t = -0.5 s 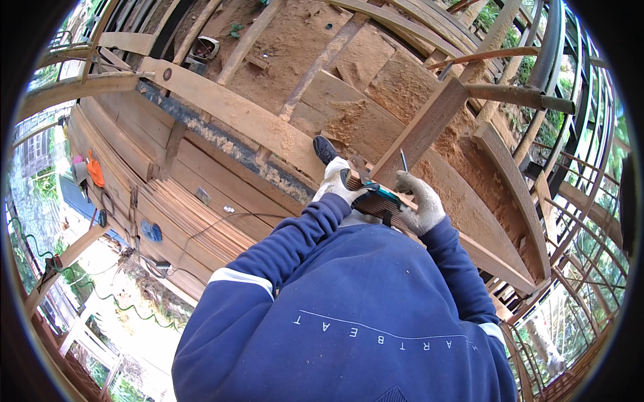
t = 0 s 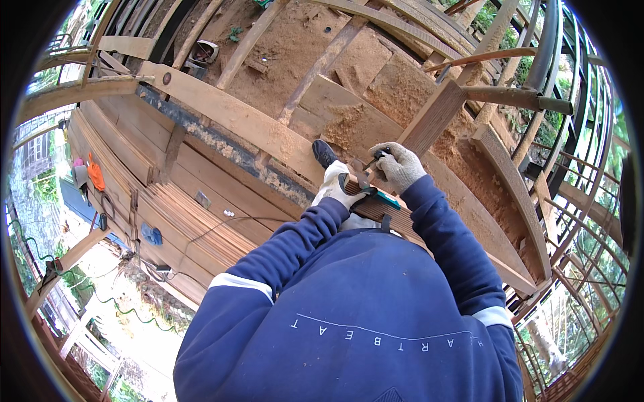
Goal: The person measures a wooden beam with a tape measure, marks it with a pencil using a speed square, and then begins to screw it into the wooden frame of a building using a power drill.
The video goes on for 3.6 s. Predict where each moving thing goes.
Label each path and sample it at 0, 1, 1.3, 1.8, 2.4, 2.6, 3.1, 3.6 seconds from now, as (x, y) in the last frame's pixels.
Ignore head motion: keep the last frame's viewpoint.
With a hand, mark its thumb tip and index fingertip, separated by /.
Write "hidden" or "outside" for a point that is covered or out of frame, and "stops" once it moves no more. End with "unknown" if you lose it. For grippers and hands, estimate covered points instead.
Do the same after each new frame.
try square with teal handle: (372, 190) (371, 189) (371, 188) (372, 188) (382, 180) (435, 196) (484, 265) (451, 309)
dark pencil: (372, 161) (367, 162) (367, 161) (373, 158) (402, 162) (469, 193) hidden hidden
long grooved wooden board: (413, 227) (413, 227) (413, 227) (413, 227) (413, 227) (451, 247) (477, 244) (493, 256)
left hand: (362, 194)/(350, 169) (360, 194)/(348, 171) (360, 195)/(348, 173) (360, 193)/(348, 172) (358, 183)/(354, 172) (354, 176)/(350, 169) (354, 122)/(361, 129) (361, 114)/(364, 116)
right hand: (383, 161)/(375, 155) (375, 157)/(369, 156) (375, 154)/(371, 154) (387, 153)/(377, 149) (405, 198)/(399, 185) (452, 226)/(452, 212) (470, 303)/(478, 295) (428, 326)/(432, 325)

